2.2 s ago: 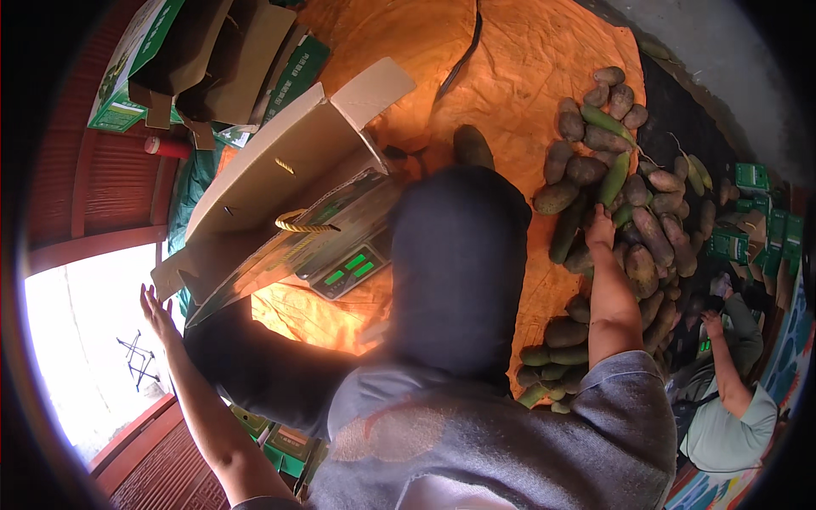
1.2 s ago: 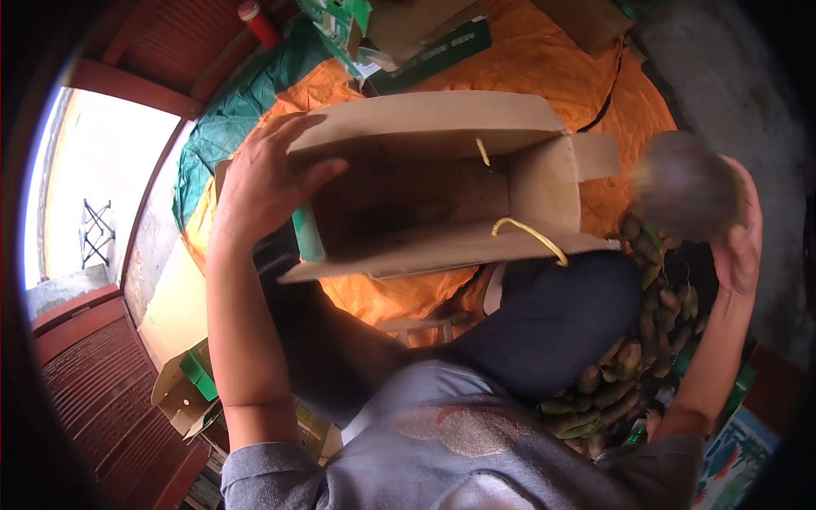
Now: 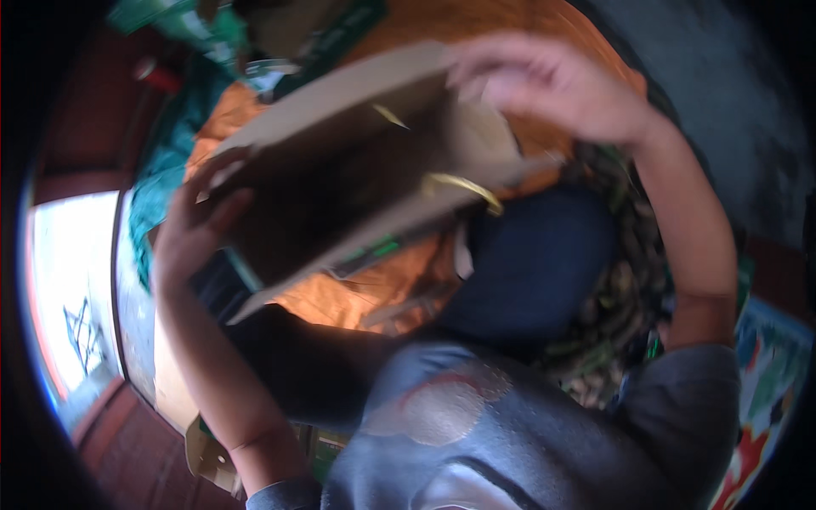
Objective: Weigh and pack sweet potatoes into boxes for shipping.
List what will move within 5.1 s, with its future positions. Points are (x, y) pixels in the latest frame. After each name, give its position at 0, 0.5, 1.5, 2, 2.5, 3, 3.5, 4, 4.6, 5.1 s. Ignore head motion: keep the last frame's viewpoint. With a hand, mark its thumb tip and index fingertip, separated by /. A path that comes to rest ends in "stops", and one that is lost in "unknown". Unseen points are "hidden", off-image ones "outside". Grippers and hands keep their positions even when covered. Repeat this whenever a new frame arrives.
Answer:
cardboard box with yellow rope handles: (363, 178) (360, 173) (360, 173) (360, 173) (350, 186) (346, 200) (346, 187) (332, 165) stops
pinkish brown sweet potato: hidden (569, 240) hidden hidden (642, 104) (381, 180) (405, 171) stops
left hand: (246, 197)/(241, 156) (108, 248)/(101, 235) (130, 309)/(120, 294) (130, 312)/(109, 289) (394, 290)/(397, 248) (381, 282)/(381, 243) (371, 269)/(383, 219) (169, 238)/(161, 215) (115, 316)/(112, 314) (112, 317)/(108, 313)
right hand: (491, 87)/(451, 67) (574, 253)/(576, 244) (520, 307)/(532, 300) (534, 273)/(542, 272) (625, 144)/(644, 76) (413, 182)/(381, 155) (447, 138)/(410, 99) (581, 248)/(587, 240) (543, 238)/(551, 247) (512, 294)/(534, 284)

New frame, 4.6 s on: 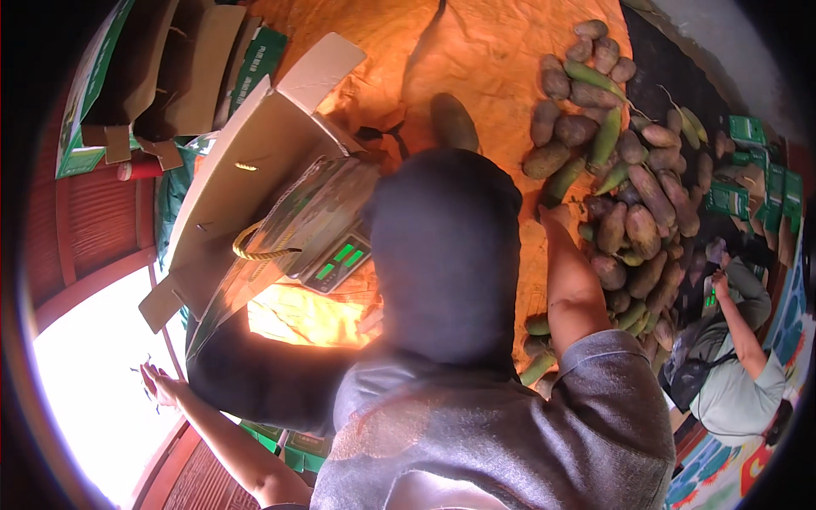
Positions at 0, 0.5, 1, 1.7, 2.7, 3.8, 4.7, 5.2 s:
cardboard box with yellow rope handles: (261, 210) (261, 210) (261, 210) (269, 226) (260, 209) stops
long greenish sweet potato: (562, 181) hidden hidden (189, 132) (294, 183) stops
olive brown sweet potato: (546, 159) (546, 159) (546, 159) hidden hidden (547, 153) (549, 95) outside
left hand: (147, 364)/(146, 363) (145, 365)/(143, 363) (135, 345)/(128, 335) (209, 344)/(198, 315) (190, 329)/(178, 311) (154, 380)/(148, 373) (147, 385)/(138, 379) (182, 353)/(176, 310)
right hand: (538, 201)/(553, 209) (512, 274)/(537, 257) (547, 219)/(560, 202) (158, 238)/(132, 200) (540, 115)/(534, 97) (530, 148)/(549, 167) (514, 257)/(522, 245) (507, 42)/outside

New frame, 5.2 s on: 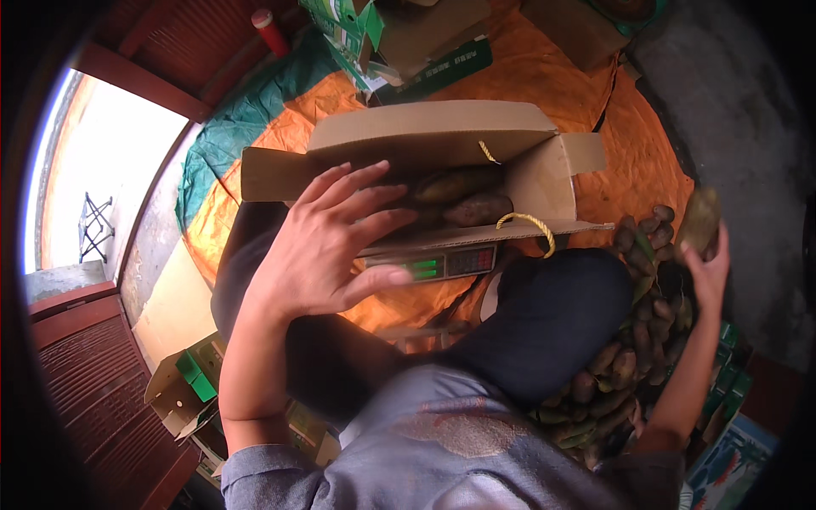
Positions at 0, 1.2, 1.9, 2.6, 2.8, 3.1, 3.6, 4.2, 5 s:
cardboard box with yellow rope handles: (427, 178) (427, 178) (427, 178) (427, 178) (427, 178) (427, 178) (427, 178) (423, 206) (443, 195)
plump pink and yellow sweet potato: (624, 366) (624, 366) (624, 366) (622, 360) (619, 368) (617, 357) (717, 240) (448, 206) (470, 209)
left hand: (412, 274)/(397, 216) (327, 285)/(331, 248) (167, 190)/(186, 160) (151, 211)/(153, 196) (159, 208)/(155, 194) (167, 199)/(174, 174) (402, 281)/(403, 248) (370, 300)/(382, 266) (254, 191)/(273, 173)
right hand: (686, 246)/(710, 214) (668, 198)/(667, 178) (568, 388)/(581, 387) (613, 373)/(637, 371) (610, 376)/(632, 372) (607, 369)/(631, 363) (696, 260)/(725, 238) (484, 214)/(456, 177) (630, 296)/(628, 286)

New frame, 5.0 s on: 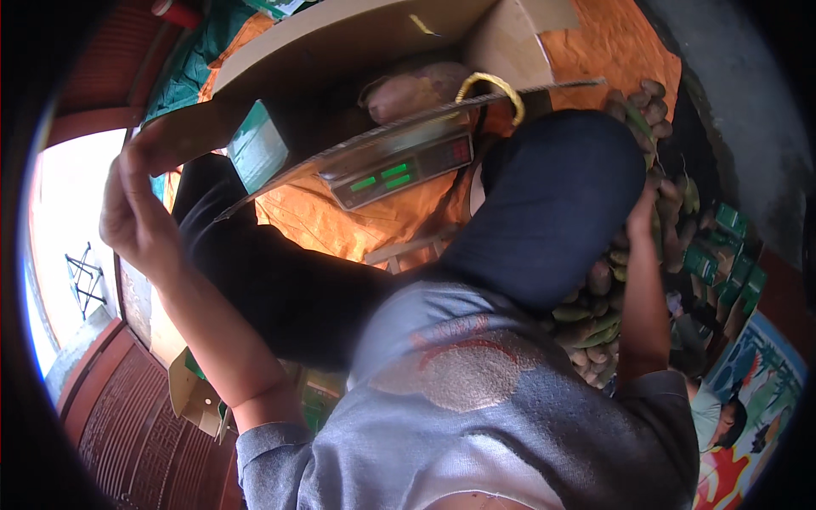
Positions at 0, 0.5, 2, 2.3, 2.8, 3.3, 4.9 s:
cardboard box with yellow rope handles: (376, 96) (376, 96) (376, 96) (376, 96) (376, 96) (354, 90) (382, 92)
large brown sweet potato: hidden hidden (535, 175) (535, 159) (534, 114) (520, 3) hidden
left hand: (131, 159)/(148, 130) (82, 223)/(70, 217) (101, 227)/(100, 214) (109, 214)/(106, 212) (95, 204)/(96, 164) (263, 195)/(242, 152) (60, 267)/(61, 265)
right hand: (633, 170)/(627, 159) (516, 289)/(518, 280) (559, 256)/(571, 229) (536, 172)/(541, 164) (618, 155)/(625, 154) (570, 23)/outside (535, 282)/(543, 258)

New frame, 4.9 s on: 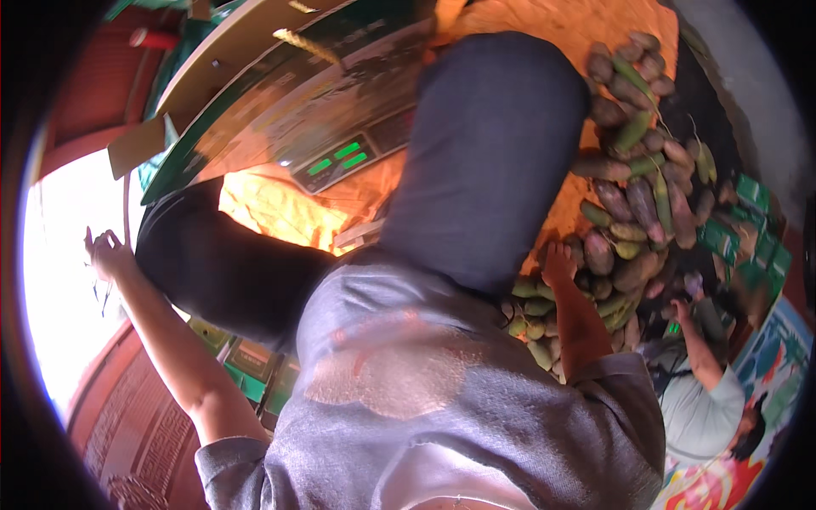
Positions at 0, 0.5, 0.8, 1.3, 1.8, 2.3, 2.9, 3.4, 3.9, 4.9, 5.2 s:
cardboard box with yellow rope handles: (293, 83) (293, 83) (293, 83) (293, 83) (279, 93) (269, 98) (277, 96) stops
rounded brown sweet potato: hidden hidden hidden hidden outside (235, 125) (188, 139) hidden hidden hidden hidden
left hand: (102, 241)/(103, 240) (137, 232)/(131, 223) (136, 235)/(131, 226) (131, 164)/(139, 148) (217, 186)/(223, 144) (217, 175)/(218, 135) (174, 149)/(164, 130) (121, 214)/(122, 202) (131, 209)/(134, 200) (83, 219)/(85, 204) (133, 132)/(129, 117)
right hand: (544, 267)/(552, 240) (548, 240)/(558, 210) (538, 188)/(555, 172) (618, 135)/(621, 126) unknown

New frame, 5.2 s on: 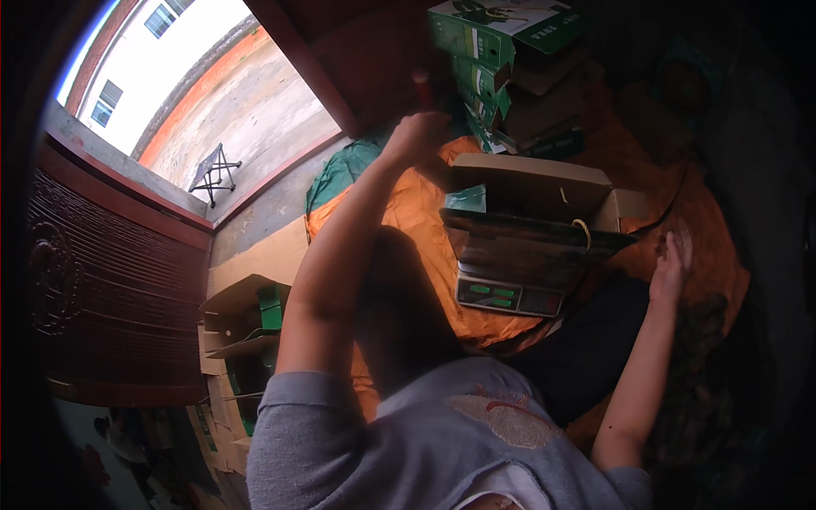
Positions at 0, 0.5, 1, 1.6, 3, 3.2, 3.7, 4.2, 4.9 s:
cardboard box with yellow rope handles: (535, 223) (534, 217) (533, 207) (525, 210) (263, 210) (256, 222) (268, 261) (267, 226) (267, 226)
left hand: (446, 133)/(447, 118) (487, 151)/(473, 140) (495, 122)/(470, 104) (500, 154)/(502, 151) (253, 193)/(251, 193) (232, 216)/(229, 215) (220, 263)/(223, 252) (303, 164)/(307, 151) (435, 116)/(430, 93)
right hand: (676, 235)/(677, 223) (590, 257)/(606, 229) (600, 250)/(607, 232) (606, 245)/(599, 233) (327, 202)/(325, 208) (295, 234)/(295, 237) (351, 214)/(341, 208) (484, 261)/(480, 252) (518, 168)/(516, 154)

